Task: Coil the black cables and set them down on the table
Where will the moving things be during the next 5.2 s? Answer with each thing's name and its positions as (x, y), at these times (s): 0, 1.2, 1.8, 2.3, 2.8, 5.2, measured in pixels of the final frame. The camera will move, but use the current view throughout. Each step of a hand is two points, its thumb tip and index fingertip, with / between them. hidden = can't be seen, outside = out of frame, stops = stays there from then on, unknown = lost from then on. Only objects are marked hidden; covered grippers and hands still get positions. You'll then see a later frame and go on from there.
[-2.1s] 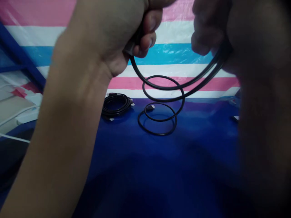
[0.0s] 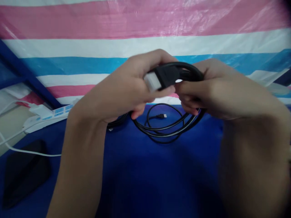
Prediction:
black HDMI cable: (169, 102) (166, 105) (158, 97) (169, 77) (150, 60) (166, 108)
left hand: (172, 89)/(182, 77) (168, 78)/(168, 87) (154, 70)/(164, 69) (152, 58)/(133, 56) (124, 48)/(100, 58) (167, 86)/(157, 101)
right hand: (168, 89)/(178, 99) (165, 62)/(179, 94) (172, 50)/(158, 57) unknown

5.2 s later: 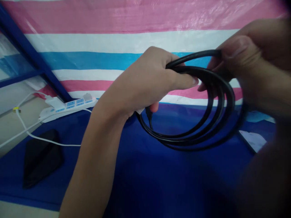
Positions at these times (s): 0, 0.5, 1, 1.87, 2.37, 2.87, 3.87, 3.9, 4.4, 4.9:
black HDMI cable: (191, 103) (176, 95) (170, 118) (177, 101) (192, 103) (198, 82) (207, 70) (208, 68) (189, 60) (191, 75)
left hand: (195, 79)/(181, 94) (173, 57)/(175, 82) (172, 94)/(169, 100) (209, 30)/(183, 75) (217, 36)/(181, 71) (210, 52)/(173, 76) (192, 48)/(161, 63) (187, 47)/(158, 63) (168, 48)/(148, 65) (176, 47)/(153, 65)

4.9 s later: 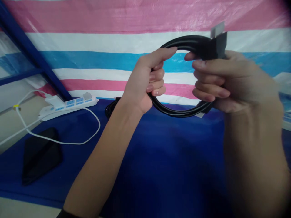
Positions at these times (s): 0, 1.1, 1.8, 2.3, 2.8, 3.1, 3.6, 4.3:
black HDMI cable: (186, 76) (221, 54) (194, 92) (190, 90) (182, 99) stops
right hand: (190, 65)/(186, 58) (218, 62)/(228, 46) (194, 87)/(194, 85) (184, 88)/(186, 83) (178, 97)/(183, 93) (176, 98)/(185, 96) stops

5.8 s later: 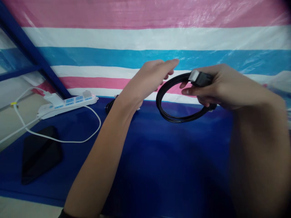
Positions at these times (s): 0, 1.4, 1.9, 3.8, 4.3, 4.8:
black HDMI cable: (184, 97) (177, 115) stops
black HDMI cable: hidden hidden (122, 104) (113, 99) (117, 101) (108, 95)
left hand: (178, 59)/(173, 76) (173, 60)/(172, 76) (132, 113)/(127, 113) (101, 93)/(99, 103) (108, 96)/(101, 104) (91, 86)/(87, 105)
right hand: (180, 95)/(184, 92) (179, 107)/(183, 107) (186, 87)/(184, 86) (141, 113)/(140, 111) (135, 107)/(132, 101) (145, 105)/(144, 108)

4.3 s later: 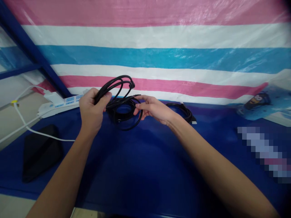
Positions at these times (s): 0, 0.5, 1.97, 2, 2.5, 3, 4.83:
black HDMI cable: (118, 99) (109, 93) (124, 108) (119, 104) (113, 53) (118, 57) (92, 74)
left hand: (110, 94)/(103, 102) (93, 84)/(89, 103) (118, 100)/(119, 101) (112, 97)/(113, 98) (90, 15)/(88, 21) (93, 26)/(101, 41) (68, 32)/(73, 50)
right hand: (136, 106)/(133, 99) (146, 103)/(145, 107) (146, 113)/(148, 113) (145, 111)/(148, 111) (140, 101)/(142, 108) (145, 91)/(144, 92) (167, 100)/(161, 97)

